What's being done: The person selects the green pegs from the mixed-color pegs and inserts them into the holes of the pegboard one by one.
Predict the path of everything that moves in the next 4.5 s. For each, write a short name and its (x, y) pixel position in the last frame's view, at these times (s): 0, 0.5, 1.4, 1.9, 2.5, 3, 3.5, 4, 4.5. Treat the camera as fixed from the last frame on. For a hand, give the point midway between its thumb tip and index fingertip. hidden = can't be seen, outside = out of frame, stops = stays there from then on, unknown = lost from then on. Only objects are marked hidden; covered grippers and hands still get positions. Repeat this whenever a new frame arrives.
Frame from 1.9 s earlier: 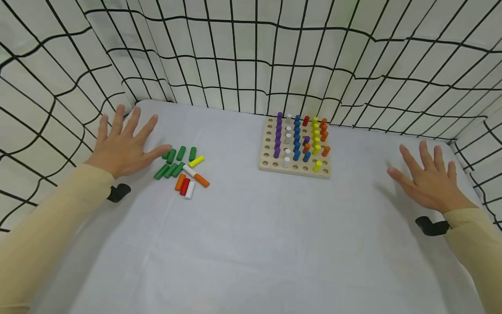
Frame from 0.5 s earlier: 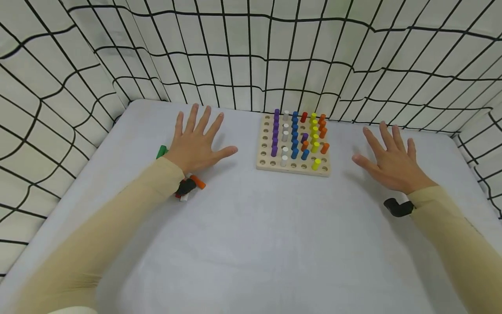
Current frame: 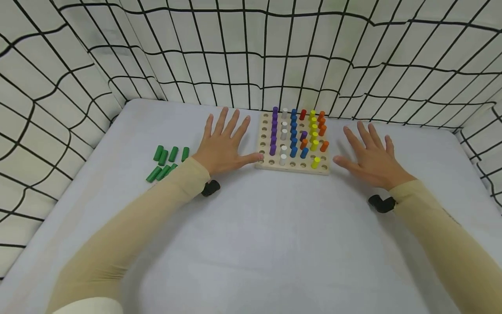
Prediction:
wooden pegboard with colored pegs: (293, 141) (293, 141) (293, 141) (293, 141) (293, 141) (293, 142) (292, 149) (291, 164) (290, 175)
left hand: (245, 137) (258, 144) (266, 150) (266, 151) (269, 153) unknown
right hand: (328, 143) (313, 152) (305, 156) unknown

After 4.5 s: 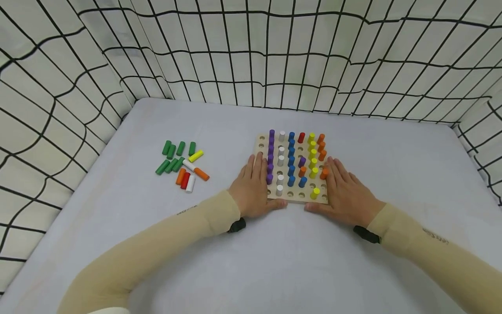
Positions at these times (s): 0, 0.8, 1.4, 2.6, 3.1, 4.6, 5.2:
wooden pegboard with colored pegs: (291, 167) (290, 181) stops
right hand: (305, 184) (307, 200) stops

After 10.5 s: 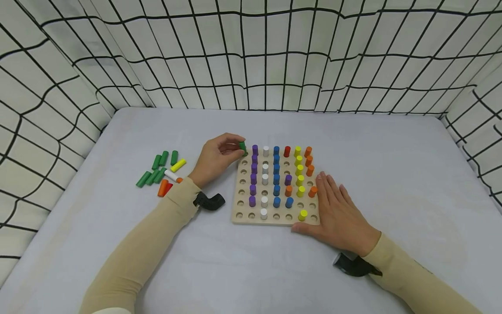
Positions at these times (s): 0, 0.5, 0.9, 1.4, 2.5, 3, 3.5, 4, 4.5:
left hand: (234, 148) (235, 149) (234, 148) (232, 147) (162, 140) (148, 143) (149, 147) (150, 156) (150, 159)

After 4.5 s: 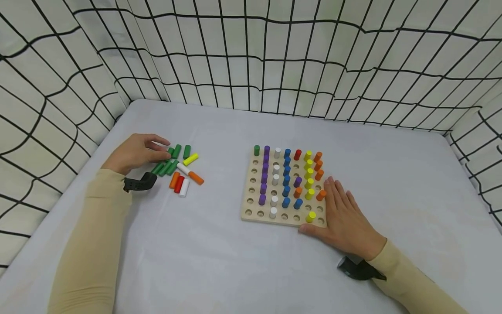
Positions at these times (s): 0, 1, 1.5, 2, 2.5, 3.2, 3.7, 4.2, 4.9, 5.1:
green peg: (170, 152) (169, 152) (170, 146) (180, 141) (191, 139) (223, 144) (240, 152) (247, 154) (255, 153) (256, 153)
left hand: (163, 151) (162, 153) (162, 146) (173, 141) (184, 138) (215, 141) (232, 150) (239, 154) (247, 153) (247, 154)

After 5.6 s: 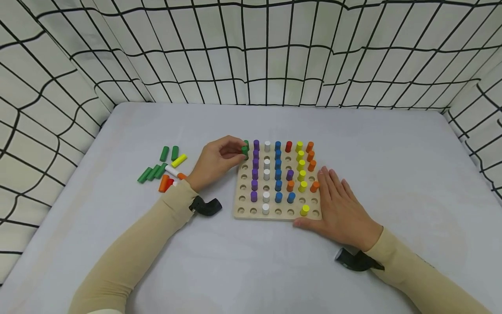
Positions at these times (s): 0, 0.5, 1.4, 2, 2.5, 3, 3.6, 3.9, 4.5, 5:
left hand: (236, 153) (236, 154) (222, 143) (188, 136) (164, 135) (151, 135) (154, 145) (156, 148) (157, 154) (151, 150)

